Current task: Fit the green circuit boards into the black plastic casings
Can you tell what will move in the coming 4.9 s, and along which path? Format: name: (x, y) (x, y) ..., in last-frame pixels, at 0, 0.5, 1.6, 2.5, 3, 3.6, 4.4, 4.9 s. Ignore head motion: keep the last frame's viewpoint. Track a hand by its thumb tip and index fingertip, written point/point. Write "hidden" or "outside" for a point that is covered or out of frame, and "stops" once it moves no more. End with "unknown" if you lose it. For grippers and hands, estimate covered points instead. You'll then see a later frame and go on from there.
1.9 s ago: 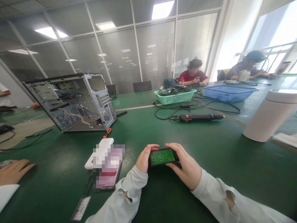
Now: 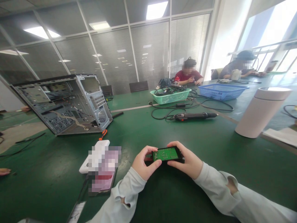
green circuit board with small screen: (165, 154) (165, 150) (165, 160) (161, 166) (152, 157) (144, 149) (145, 149) (150, 152)
black plastic casing: (167, 157) (169, 155) (170, 174) (172, 177) (171, 142) (168, 144) hidden hidden
left hand: (159, 160)/(157, 153) (158, 154)/(156, 155) (167, 165)/(164, 171) (161, 156)/(162, 165) unknown
right hand: (169, 161)/(168, 147) (170, 153)/(170, 142) (167, 157)/(165, 157) (168, 159)/(163, 155) (177, 139)/(173, 146) (171, 151)/(171, 144) unknown

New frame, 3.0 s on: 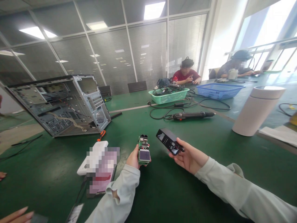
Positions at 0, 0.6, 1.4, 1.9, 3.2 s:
green circuit board with small screen: (151, 158) (143, 150) (144, 149) (148, 153) (156, 159)
right hand: (175, 139)/(171, 146) (169, 151)/(169, 144) unknown

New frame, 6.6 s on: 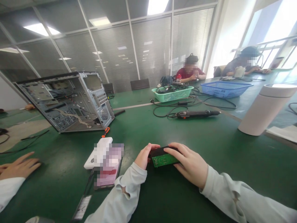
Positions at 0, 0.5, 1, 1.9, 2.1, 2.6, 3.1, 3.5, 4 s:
green circuit board with small screen: (165, 160) (169, 148) (169, 148) (169, 148) (169, 148) (170, 149) (169, 150) (164, 159) (153, 146)
black plastic casing: (165, 155) (171, 149) (174, 152) (171, 154) (172, 151) (173, 154) (173, 159) (179, 166) (179, 150)
left hand: (151, 143)/(160, 147) (166, 158)/(160, 143) (170, 161)/(165, 150) (160, 149)/(161, 145) (163, 154)/(160, 147) (164, 159)/(160, 153) (164, 153)/(161, 153) (161, 152)/(164, 150) (149, 140)/(156, 149)
right hand: (178, 159)/(165, 150) (176, 154)/(173, 140) (177, 144)/(180, 148) (177, 152)/(176, 145) (179, 150)/(178, 139) (179, 150)/(175, 139) (179, 148)/(174, 140) (177, 149)/(173, 147) (184, 138)/(178, 143)

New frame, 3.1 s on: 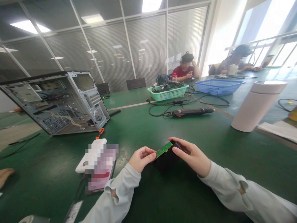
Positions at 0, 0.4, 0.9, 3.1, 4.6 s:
green circuit board with small screen: (163, 151) (159, 160) (147, 147) (150, 149) (154, 163)
black plastic casing: (167, 159) (172, 166) (174, 150) hidden hidden
left hand: (157, 154)/(155, 154) (155, 153)/(158, 151) (143, 140)/(150, 150) (147, 144)/(153, 152) (143, 139)/(155, 153)
right hand: (172, 148)/(168, 140) (170, 150)/(167, 147) (178, 138)/(173, 143) (254, 165)/(252, 140) (159, 154)/(150, 173)

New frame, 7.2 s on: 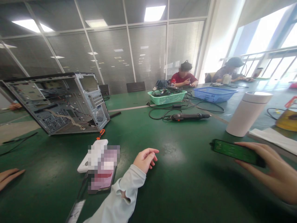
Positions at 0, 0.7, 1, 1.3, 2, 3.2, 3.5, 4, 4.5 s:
green circuit board with small screen: (234, 152) (164, 149) (164, 148) hidden hidden (167, 153) (163, 158) (158, 157) (147, 147)
black plastic casing: (237, 154) (165, 152) (166, 151) (170, 151) (167, 159) (172, 161) (172, 167) (174, 166) (170, 149)
left hand: (156, 153)/(159, 153) (157, 156)/(154, 142) (157, 157)/(153, 140) (161, 161)/(157, 144) (150, 146)/(157, 155) (162, 156)/(158, 157) (157, 158)/(159, 154) (154, 148)/(158, 157) (142, 144)/(151, 149)
right hand: (242, 160)/(237, 145) (170, 155)/(166, 144) (170, 154)/(169, 141) (172, 146)/(175, 148) (170, 152)/(168, 168) (173, 147)/(173, 143) (171, 151)/(170, 146) (172, 147)/(170, 150) (176, 144)/(166, 155)

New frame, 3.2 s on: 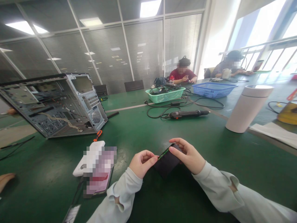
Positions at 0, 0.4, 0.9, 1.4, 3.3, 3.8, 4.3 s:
green circuit board with small screen: (163, 154) (160, 159) (155, 158) (144, 148) (148, 153) (153, 161) (158, 152)
black plastic casing: (168, 162) (168, 168) (171, 166) (167, 149) hidden hidden hidden
left hand: (158, 157)/(154, 158) (153, 159)/(156, 155) (150, 149)/(155, 158) (139, 145)/(148, 149) (145, 148)/(155, 154) (151, 147)/(156, 166) (143, 143)/(155, 151)
right hand: (169, 148)/(170, 143) (167, 152)/(167, 146) (167, 147)/(167, 150) (172, 144)/(162, 156) (241, 162)/(237, 146) (155, 150)/(153, 144) (161, 142)/(162, 146)

